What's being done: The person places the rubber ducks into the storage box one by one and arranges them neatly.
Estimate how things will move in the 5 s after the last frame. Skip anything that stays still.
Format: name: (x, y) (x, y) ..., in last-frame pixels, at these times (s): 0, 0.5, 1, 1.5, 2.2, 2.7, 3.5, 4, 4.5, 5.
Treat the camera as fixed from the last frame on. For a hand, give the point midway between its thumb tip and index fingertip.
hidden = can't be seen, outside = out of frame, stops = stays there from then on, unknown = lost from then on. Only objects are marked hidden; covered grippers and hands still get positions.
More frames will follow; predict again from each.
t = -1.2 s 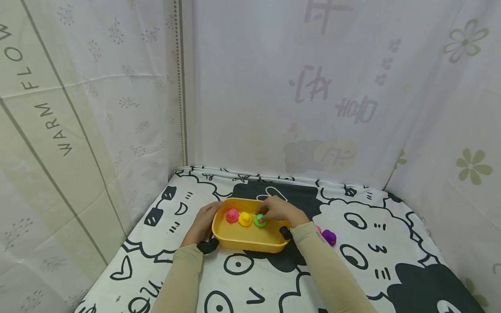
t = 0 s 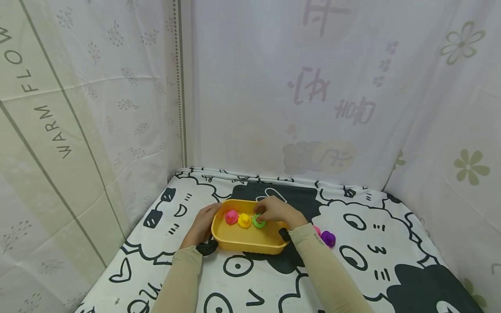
right hand: (249, 218) (249, 215) (251, 214) (257, 213) (271, 209) (287, 212) (296, 224) (295, 228) stops

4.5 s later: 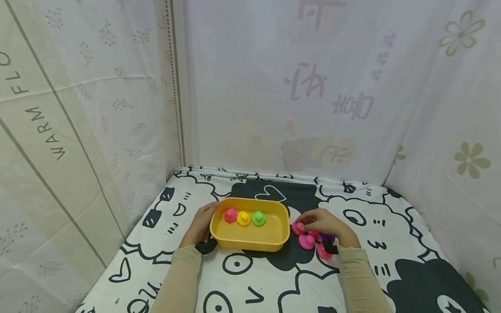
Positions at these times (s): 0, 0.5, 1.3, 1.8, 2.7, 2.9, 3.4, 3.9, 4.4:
pink rubber duck: (298, 228) (298, 227) (298, 227) (298, 227) (299, 225) (299, 225) (299, 222) (298, 218) (295, 210)
right hand: (293, 227) (293, 228) (292, 228) (293, 227) (293, 225) (293, 224) (293, 221) (294, 216) (290, 209)

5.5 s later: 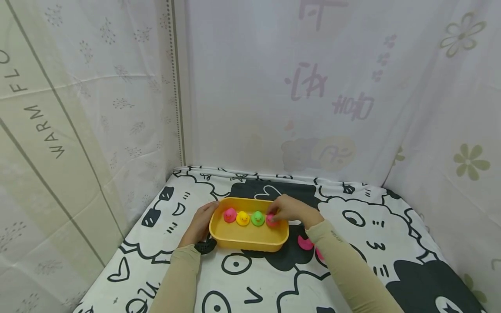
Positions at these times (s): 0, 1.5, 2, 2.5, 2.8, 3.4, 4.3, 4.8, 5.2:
right hand: (263, 220) (262, 216) (265, 214) (277, 211) (288, 214) (300, 220) (304, 227) (306, 227) (307, 230)

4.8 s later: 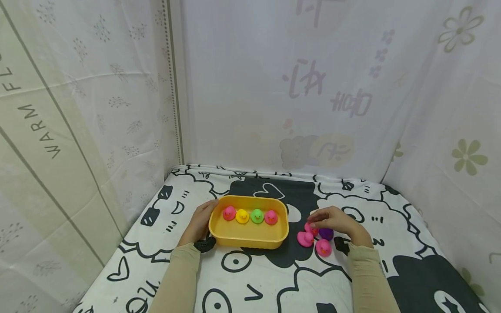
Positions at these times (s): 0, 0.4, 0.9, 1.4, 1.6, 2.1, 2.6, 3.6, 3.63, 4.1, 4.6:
pink rubber duck: (312, 228) (311, 228) (311, 228) (310, 226) (310, 226) (309, 222) (304, 213) (249, 209) (247, 210) (234, 217) (229, 228)
right hand: (305, 225) (306, 228) (305, 228) (304, 225) (304, 224) (303, 219) (298, 208) (240, 208) (239, 209) (223, 216) (218, 227)

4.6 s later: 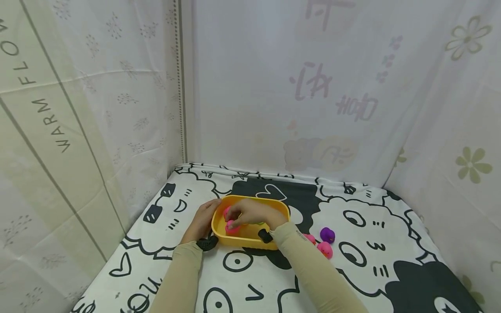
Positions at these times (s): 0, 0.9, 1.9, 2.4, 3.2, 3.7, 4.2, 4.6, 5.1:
right hand: (221, 226) (219, 230) (235, 225) (250, 219) (286, 217) (297, 229) (300, 236) (302, 239) (301, 234)

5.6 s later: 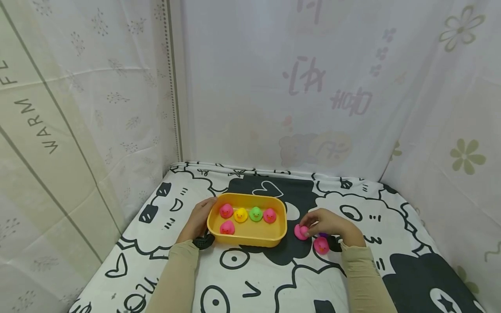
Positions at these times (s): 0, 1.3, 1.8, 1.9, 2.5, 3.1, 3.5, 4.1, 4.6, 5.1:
pink rubber duck: (301, 231) (300, 224) (300, 220) (300, 219) (295, 211) (284, 207) (276, 207) (264, 207) (250, 216) (243, 226)
right hand: (298, 232) (295, 222) (295, 218) (295, 217) (292, 209) (279, 205) (271, 205) (258, 204) (243, 214) (235, 223)

